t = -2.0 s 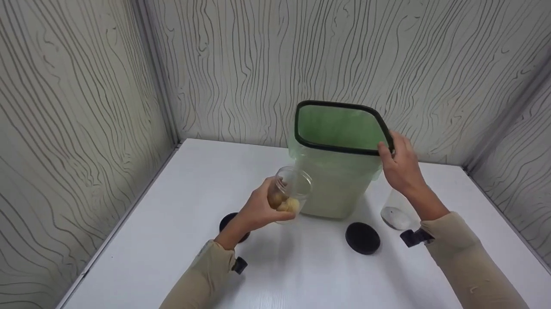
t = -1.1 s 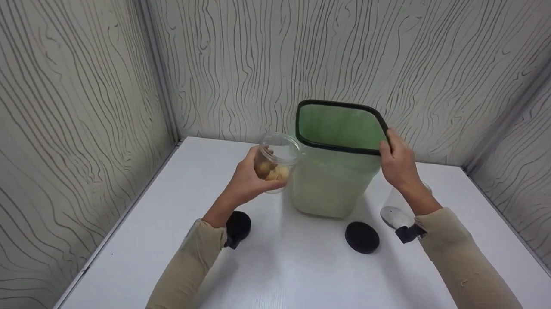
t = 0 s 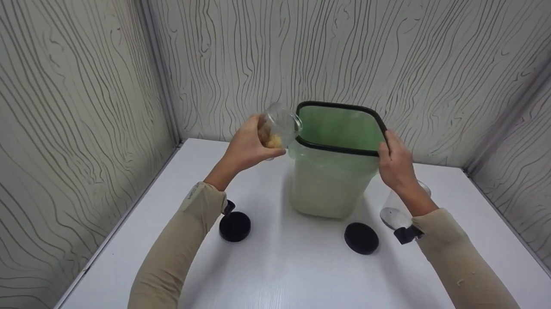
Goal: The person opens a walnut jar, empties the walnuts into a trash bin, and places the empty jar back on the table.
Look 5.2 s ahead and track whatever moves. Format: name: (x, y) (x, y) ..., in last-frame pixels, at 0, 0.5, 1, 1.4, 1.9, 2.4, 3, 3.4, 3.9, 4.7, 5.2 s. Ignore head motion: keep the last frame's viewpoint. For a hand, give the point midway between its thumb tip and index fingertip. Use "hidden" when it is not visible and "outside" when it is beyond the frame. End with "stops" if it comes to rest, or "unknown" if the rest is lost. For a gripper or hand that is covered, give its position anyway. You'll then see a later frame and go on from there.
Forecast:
clear plastic jar: (278, 129) (284, 121) (287, 119) (289, 117) (290, 117) (295, 117) (304, 118) (305, 118) (309, 117) (309, 117) (307, 113)
bunch of walnuts: (270, 138) (275, 130) (277, 129) hidden hidden hidden (314, 129) (301, 129) (304, 129) hidden hidden
left hand: (283, 140) (286, 133) (289, 128) (292, 126) (293, 124) (295, 123) (303, 118) (303, 117) (304, 117) (307, 112) (302, 109)

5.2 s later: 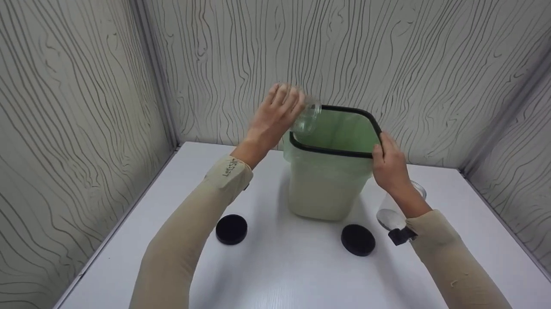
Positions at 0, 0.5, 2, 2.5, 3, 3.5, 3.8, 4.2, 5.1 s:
clear plastic jar: (302, 115) (300, 116) (262, 133) (260, 146) (260, 158) (261, 167) (262, 172) (264, 177) (266, 186)
left hand: (297, 112) (294, 116) (268, 141) (267, 155) (267, 166) (267, 174) (269, 178) (270, 182) (271, 192)

